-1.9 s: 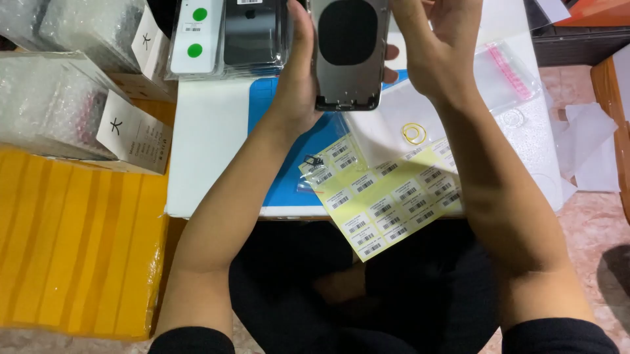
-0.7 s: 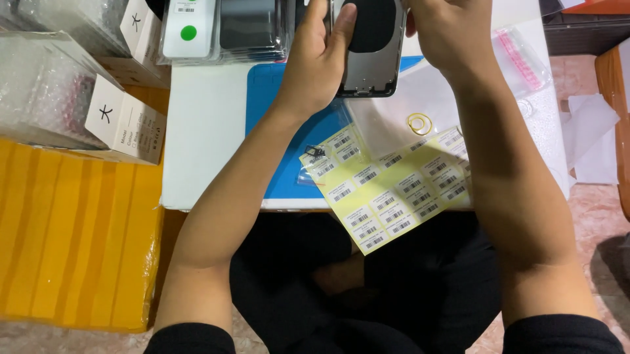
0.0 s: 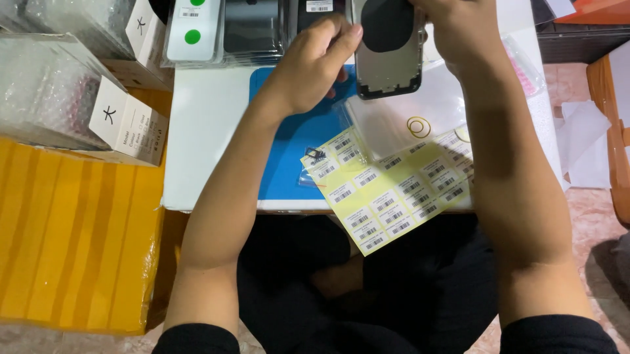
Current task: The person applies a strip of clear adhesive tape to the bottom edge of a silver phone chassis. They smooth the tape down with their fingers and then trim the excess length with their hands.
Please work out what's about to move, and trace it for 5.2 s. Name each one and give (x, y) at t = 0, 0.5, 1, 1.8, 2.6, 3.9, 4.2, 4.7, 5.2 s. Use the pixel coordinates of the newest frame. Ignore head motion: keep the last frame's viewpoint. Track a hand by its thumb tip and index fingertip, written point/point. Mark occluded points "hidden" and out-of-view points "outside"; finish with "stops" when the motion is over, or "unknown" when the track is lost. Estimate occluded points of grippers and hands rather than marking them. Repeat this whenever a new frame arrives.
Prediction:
silver phone chassis: (388, 29) (417, 24) (409, 25) (394, 32) (402, 33) (403, 56) (412, 24) (395, 9) (384, 11)
clear bag with white header: hidden hidden hidden hidden (336, 93) (336, 12) outside (341, 5) (335, 21)
pack of clear bags with pink strip: (441, 103) (437, 104) (450, 91) (461, 82) (452, 73) stops
left hand: (356, 38)/(357, 49) (331, 112)/(327, 124) (357, 88)/(351, 97) (363, 98)/(352, 102) (317, 86)/(306, 92) outside outside (362, 3)/outside (362, 4)/outside
right hand: outside/(416, 23) (416, 1)/(437, 15) outside (412, 0)/outside (421, 2)/outside (413, 22)/(394, 30) outside/(441, 7) outside outside

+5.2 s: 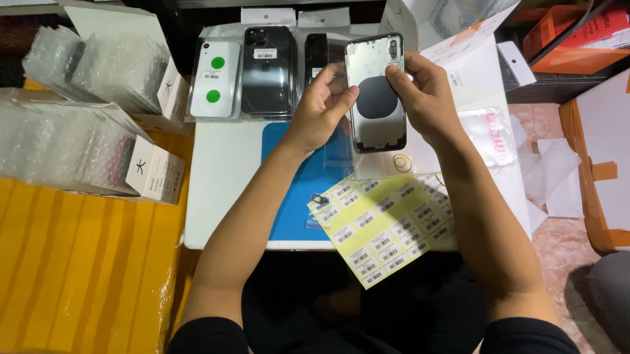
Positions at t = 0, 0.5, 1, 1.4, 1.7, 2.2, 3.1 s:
silver phone chassis: (376, 93) (353, 89) (354, 83) (382, 65) (407, 76) (371, 116) (370, 92)
clear bag with white header: (337, 98) (333, 93) (327, 89) (325, 71) (305, 73) (291, 61) (316, 70)
left hand: (359, 89)/(358, 68) (333, 73)/(331, 59) (335, 70)/(331, 53) (306, 59)/(306, 34) (270, 48)/(274, 37) (296, 56)/(261, 28) (315, 61)/(310, 42)
right hand: (390, 65)/(379, 69) (371, 88)/(362, 75) (374, 86)/(374, 57) (398, 65)/(394, 42) (425, 72)/(413, 59) (379, 109)/(368, 98) (380, 81)/(387, 53)

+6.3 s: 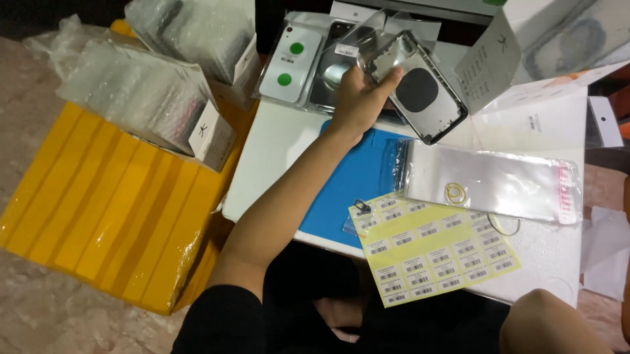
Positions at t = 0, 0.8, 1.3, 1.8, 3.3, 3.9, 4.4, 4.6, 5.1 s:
silver phone chassis: (414, 88) (415, 95) (410, 95) (403, 85) (438, 124) (437, 101) (429, 86) stops
clear bag with white header: (384, 51) (390, 68) (394, 78) (382, 60) (407, 86) (411, 80) (422, 80) (423, 80) (428, 83)
small zip bag with SIM tray: (360, 216) (360, 216) (360, 216) (361, 216) (439, 125) (434, 105) (423, 95) (424, 91) (427, 92)
left hand: (401, 71)/(398, 74) (395, 74)/(381, 76) (394, 71)/(391, 55) (384, 63)/(378, 50) (426, 99)/(425, 87) (413, 88)/(409, 89) (425, 97)/(420, 97) (435, 107)/(427, 110) (443, 119)/(440, 121)

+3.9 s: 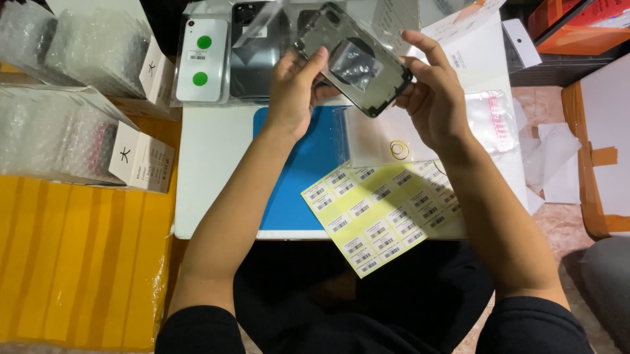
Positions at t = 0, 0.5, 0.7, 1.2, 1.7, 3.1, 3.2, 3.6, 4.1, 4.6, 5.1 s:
silver phone chassis: (352, 60) (338, 47) (337, 45) (341, 46) (337, 43) (336, 60) (336, 61) (334, 55) (327, 56) (333, 56) (338, 49)
clear bag with white header: (320, 44) (329, 42) (330, 41) (336, 44) (335, 42) (335, 58) (335, 58) (335, 53) (328, 57) (333, 62) (340, 54)
small zip bag with SIM tray: (354, 65) (339, 58) (337, 53) (340, 53) (336, 52) (335, 70) (335, 69) (330, 57) (324, 56) (328, 54) (331, 47)
left hand: (325, 53)/(323, 54) (336, 58)/(335, 60) (348, 67)/(345, 71) (358, 77)/(360, 80) (357, 76)/(352, 62) (335, 72)/(346, 76) (334, 71)/(346, 73) (332, 73)/(327, 70) (325, 62)/(308, 53) (299, 99)/(316, 51) (334, 84)/(332, 78)
right hand: (414, 69)/(403, 38) (391, 77)/(403, 22) (387, 79)/(391, 39) (388, 82)/(386, 45) (380, 81)/(382, 54) (380, 81)/(367, 80) (380, 82)/(367, 80) (387, 75)/(364, 76) (364, 125)/(353, 78) (365, 92)/(358, 81) (373, 76)/(365, 72)

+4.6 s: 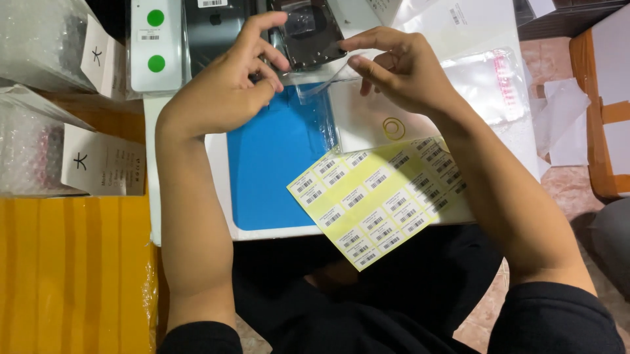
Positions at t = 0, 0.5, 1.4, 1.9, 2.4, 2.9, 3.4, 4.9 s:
silver phone chassis: (307, 22) (312, 13) (309, 12) (307, 22) (306, 35) stops
clear bag with white header: (308, 29) (314, 19) (310, 12) (307, 23) (306, 43) stops
small zip bag with SIM tray: (301, 20) (303, 11) (303, 10) (303, 19) (302, 37) stops
left hand: (271, 81)/(285, 17) (310, 58)/(307, 51) (304, 59)/(293, 56) (298, 60)/(289, 74) (301, 98)/(284, 119) (301, 107)/(288, 124) (296, 117)/(287, 132) (301, 120)/(279, 137)
right hand: (350, 65)/(341, 51) (358, 44)/(349, 39) (358, 44)/(362, 46) (352, 59)/(360, 52) (347, 93)/(348, 88) (343, 100)/(346, 85) (325, 110)/(326, 97) (325, 127)/(331, 121)

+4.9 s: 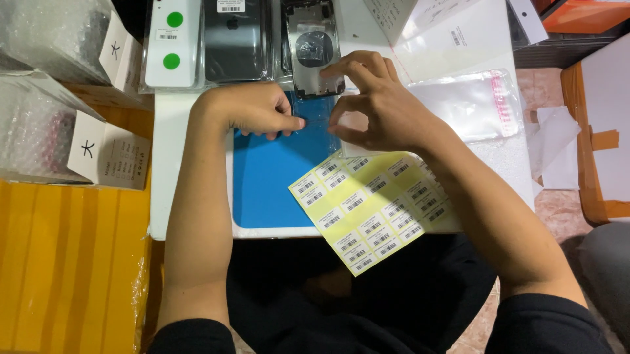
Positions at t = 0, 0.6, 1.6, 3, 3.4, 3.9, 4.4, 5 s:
left hand: (306, 125)/(284, 141) (299, 127)/(281, 141) (298, 121)/(294, 130) (280, 114)/(284, 126) (279, 117)/(281, 127) (283, 115)/(285, 127) stops
right hand: (329, 133)/(335, 128) (331, 129)/(338, 127) (325, 126)/(329, 117) (292, 129)/(298, 119) (293, 130)/(295, 119) (293, 129)/(298, 119) (297, 127)/(302, 123) (296, 129)/(297, 118)

